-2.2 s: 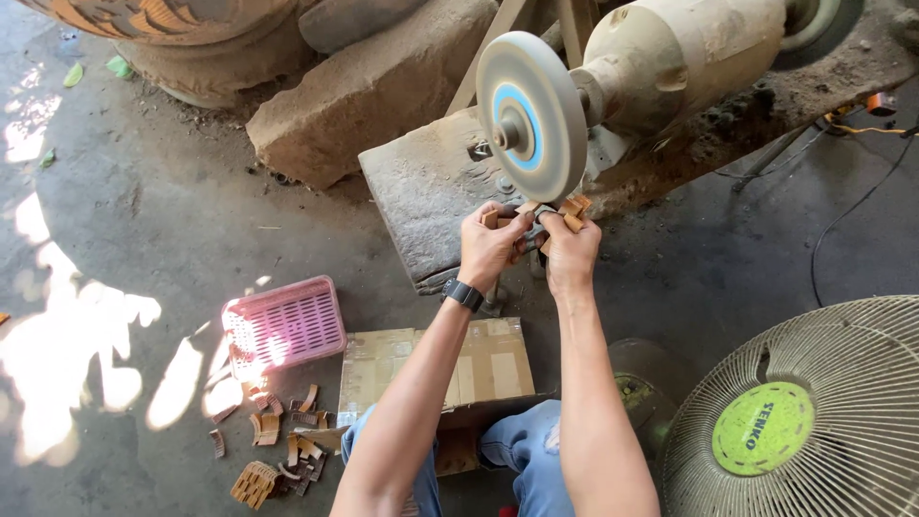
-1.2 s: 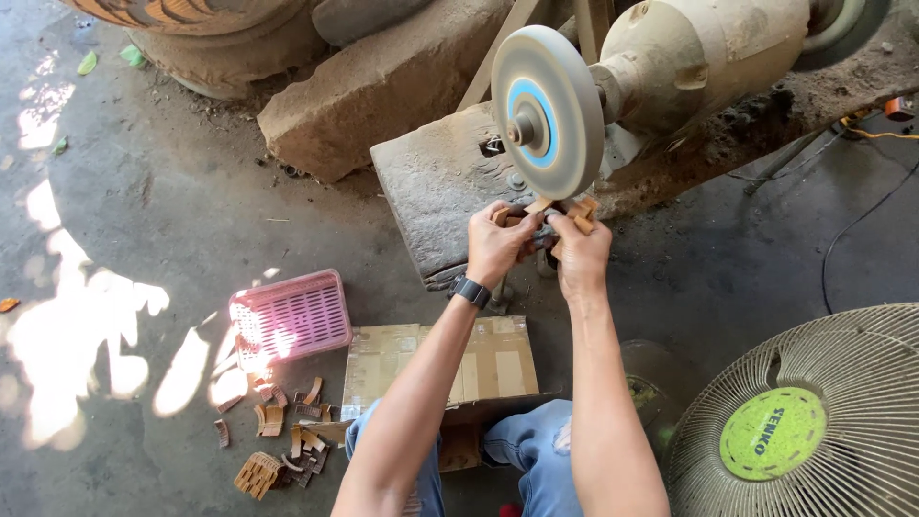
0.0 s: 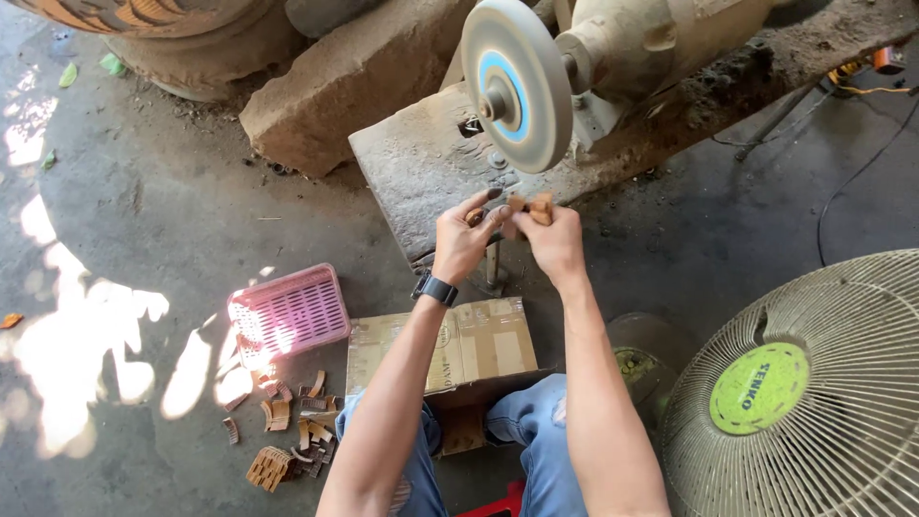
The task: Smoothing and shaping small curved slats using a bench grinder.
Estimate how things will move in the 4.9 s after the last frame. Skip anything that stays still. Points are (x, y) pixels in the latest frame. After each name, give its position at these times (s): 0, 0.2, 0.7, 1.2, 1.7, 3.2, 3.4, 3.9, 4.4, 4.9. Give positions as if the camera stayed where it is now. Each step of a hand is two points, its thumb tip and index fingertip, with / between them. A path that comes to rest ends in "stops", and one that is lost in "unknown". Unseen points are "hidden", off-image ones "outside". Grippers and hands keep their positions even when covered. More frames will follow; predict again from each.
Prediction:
bunch of curved wooden slats: (540, 208) (555, 207) (564, 201) (556, 199) (543, 207) (571, 205) (582, 205) (549, 211) (585, 209) (551, 198)
curved wooden slat: (514, 210) (511, 208) (512, 191) (514, 192) (508, 193) (531, 195) (541, 203) hidden hidden hidden
curved wooden slat: hidden hidden hidden hidden hidden hidden hidden hidden (536, 191) (501, 187)
left hand: (505, 210)/(495, 192) (502, 205)/(502, 198) (505, 196)/(501, 202) (507, 205)/(500, 202) (502, 207)/(495, 208) (521, 212)/(507, 217) (527, 221)/(515, 215) (509, 202)/(517, 239) (515, 195)/(517, 203) (490, 201)/(487, 204)
right hand: (517, 215)/(519, 215) (529, 211)/(528, 205) (533, 190)/(531, 188) (529, 200)/(527, 195) (518, 209)/(514, 201) (544, 203)/(539, 194) (552, 201)/(549, 194) (517, 223)/(519, 220) (549, 197)/(552, 195) (514, 190)/(518, 193)

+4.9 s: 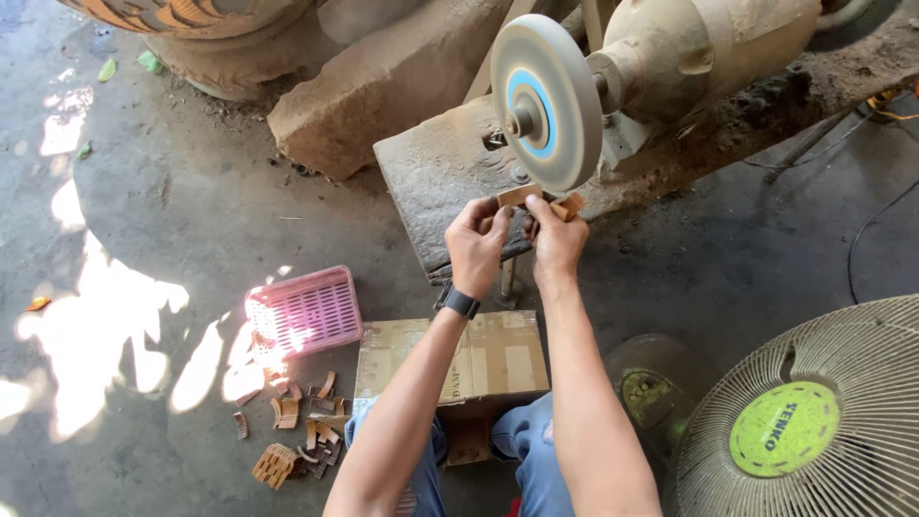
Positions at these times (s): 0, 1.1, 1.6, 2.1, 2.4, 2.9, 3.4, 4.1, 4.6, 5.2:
bunch of curved wooden slats: (569, 207) (585, 208) (597, 208) (569, 220) (594, 224) (579, 219) (588, 215) (581, 222) (595, 224) (570, 233)
curved wooden slat: (518, 194) (535, 203) (544, 201) (529, 232) (531, 208) (525, 203) (534, 207) (533, 212) (546, 213) hidden
left hand: (507, 207)/(504, 210) (535, 206)/(526, 209) (545, 206)/(535, 208) (524, 223)/(517, 204) (515, 212)/(517, 208) (516, 211)/(512, 216) (539, 214)/(528, 219) (533, 221)/(520, 228) (548, 221)/(533, 228) (514, 209)/(521, 242)
right hand: (532, 197)/(535, 201) (548, 206)/(551, 197) (559, 204)/(563, 195) (536, 229)/(538, 226) (555, 223)/(560, 223) (543, 204)/(549, 203) (552, 215)/(558, 207) (547, 220)/(550, 215) (559, 220)/(563, 213) (542, 246)/(546, 236)

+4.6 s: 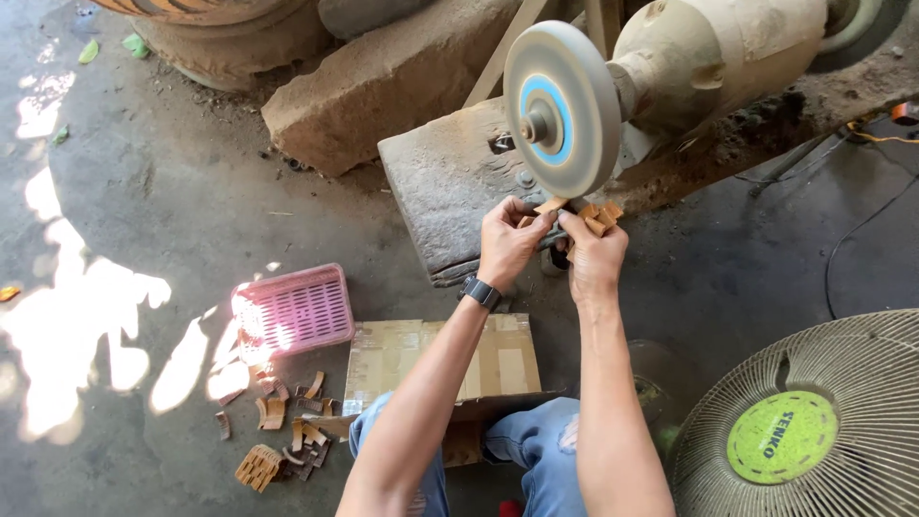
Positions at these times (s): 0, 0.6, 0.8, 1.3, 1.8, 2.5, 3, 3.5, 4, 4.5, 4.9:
bunch of curved wooden slats: (599, 218) (574, 227) (569, 231) (608, 215) (618, 214) (588, 208) (599, 206) (604, 202) (612, 205) (600, 211) (591, 211)
curved wooden slat: hidden (526, 251) (524, 264) (554, 210) (570, 194) (536, 198) (548, 192) (553, 190) (558, 191) (552, 195) (547, 200)
left hand: (552, 213)/(537, 219) (520, 199)/(524, 233) (526, 202)/(526, 246) (540, 218)/(539, 221) (550, 191)/(548, 198) (521, 211)/(510, 195) (551, 196)/(536, 201) (556, 192)/(541, 197) (560, 197)/(544, 203) (549, 208)/(533, 212) (538, 215)/(523, 217)
right hand: (564, 212)/(568, 205) (545, 238)/(549, 228) (536, 247)/(542, 243) (570, 211)/(574, 212) (586, 193)/(588, 195) (551, 200)/(554, 201) (567, 202)/(570, 183) (570, 200)/(575, 182) (577, 202)/(582, 191) (565, 211)/(573, 196) (558, 209)/(563, 201)

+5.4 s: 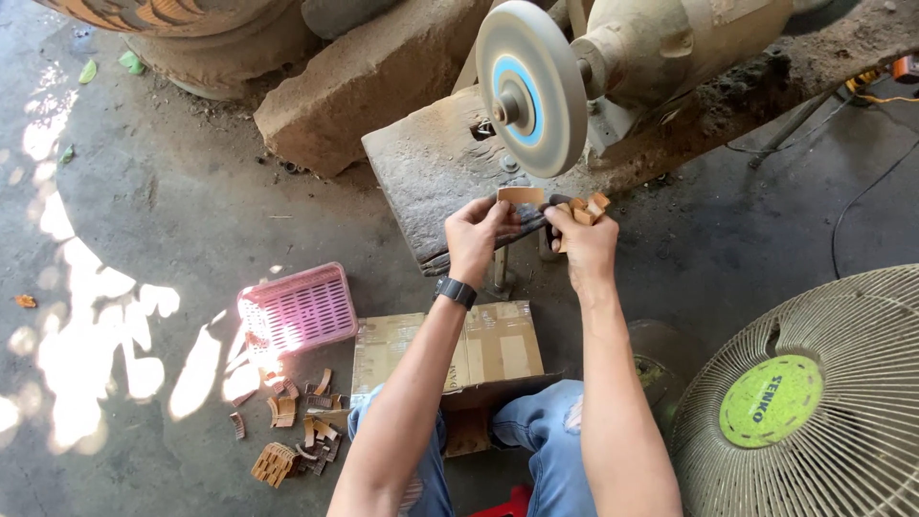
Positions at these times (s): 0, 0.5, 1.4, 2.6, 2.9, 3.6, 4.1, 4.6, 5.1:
bunch of curved wooden slats: (587, 210) (578, 205) (564, 204) (564, 216) (576, 214) (459, 237) (390, 249) (242, 434) (242, 434)
curved wooden slat: (521, 195) (529, 191) (529, 192) (531, 198) (541, 197) (482, 214) hidden hidden hidden
stack of curved wooden slats: (281, 411) (281, 411) (281, 411) (281, 411) (281, 411) (281, 411) (281, 411) (277, 318) (275, 267)
left hand: (503, 202)/(508, 200) (521, 200)/(522, 204) (524, 206)/(517, 206) (525, 217)/(514, 219) (539, 205)/(528, 207) (465, 211)/(458, 203) (382, 209)/(413, 196) (346, 150)/(334, 150) (345, 253)/(305, 221)
right hand: (550, 209)/(554, 205) (551, 194)/(557, 195) (540, 209)/(544, 195) (541, 219)/(543, 206) (555, 209)/(557, 200) (486, 208)/(486, 208) (423, 213)/(438, 180) (478, 232)/(484, 195) (493, 249)/(498, 216)

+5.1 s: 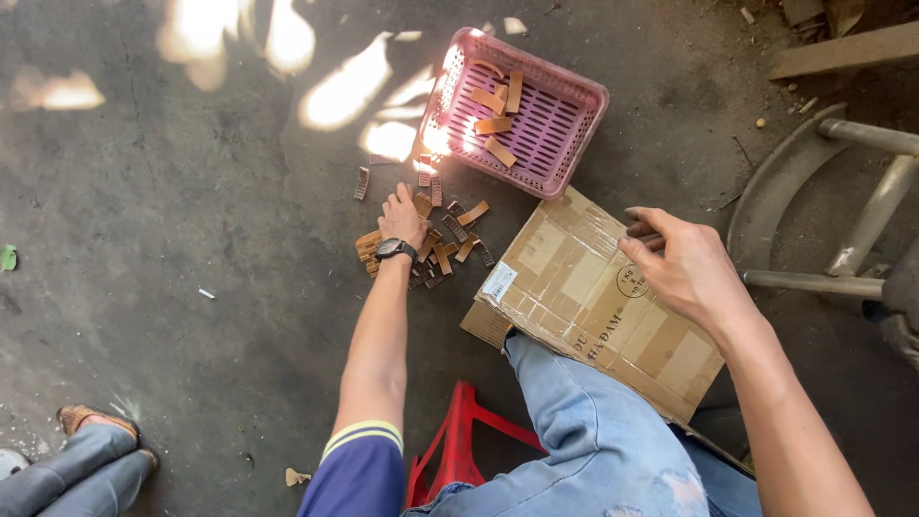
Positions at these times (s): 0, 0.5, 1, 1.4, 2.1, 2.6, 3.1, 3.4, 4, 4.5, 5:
stack of curved wooden slats: (418, 208) (475, 370) outside outside (556, 495) (501, 446) hidden outside outside (691, 314) (719, 200)
curved wooden slat: hidden hidden hidden hidden hidden hidden hidden hidden (615, 251) (626, 245) (634, 205)
rubber band: hidden hidden (459, 260) hidden hidden (476, 241) (468, 234) stops
left hand: (430, 225)/(401, 185) (426, 229)/(437, 188) (452, 249)/(478, 241) (435, 220)/(452, 219) (446, 231)/(457, 218) (430, 232)/(439, 232) (525, 221)/(554, 232) (536, 231)/(562, 257) (539, 233)/(574, 249) (597, 243)/(587, 251) (622, 220)/(612, 224)
right hand: (624, 241)/(631, 211) (600, 260)/(605, 225) (493, 279)/(482, 238) (503, 255)/(512, 242) (478, 256)/(478, 256) (519, 246)/(520, 221) (550, 255)/(552, 232) (562, 262)/(565, 250) (626, 245)/(621, 238) (640, 236)/(637, 233) (636, 215)/(635, 205)

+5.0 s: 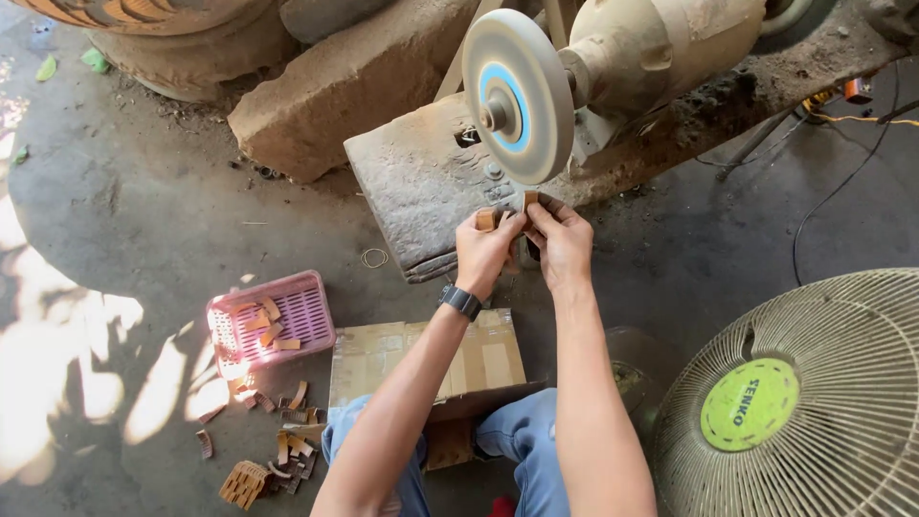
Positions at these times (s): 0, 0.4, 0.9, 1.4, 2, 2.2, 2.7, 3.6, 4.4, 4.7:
stack of curved wooden slats: (487, 220) (506, 211) (512, 207) (511, 207) (512, 206) (514, 206) (517, 207) (524, 207) (499, 206) (497, 198)
curved wooden slat: (530, 201) (531, 191) (534, 188) (532, 187) (531, 187) (533, 188) (536, 190) (544, 191) (537, 189) (528, 182)
left hand: (519, 218)/(512, 223) (528, 212)/(522, 197) (531, 202)/(523, 196) (531, 203)/(523, 195) (532, 203)/(525, 195) (532, 204)/(526, 196) (536, 205)/(529, 198) (544, 204)/(539, 198) (533, 210)/(523, 218) (523, 188)/(520, 190)
right hand: (535, 210)/(534, 200) (537, 197)/(535, 189) (538, 189)/(537, 184) (536, 189)/(534, 184) (538, 189)/(538, 184) (538, 189)/(539, 184) (542, 191)/(542, 186) (550, 189)/(551, 184) (547, 190)/(544, 185) (545, 185)/(543, 182)

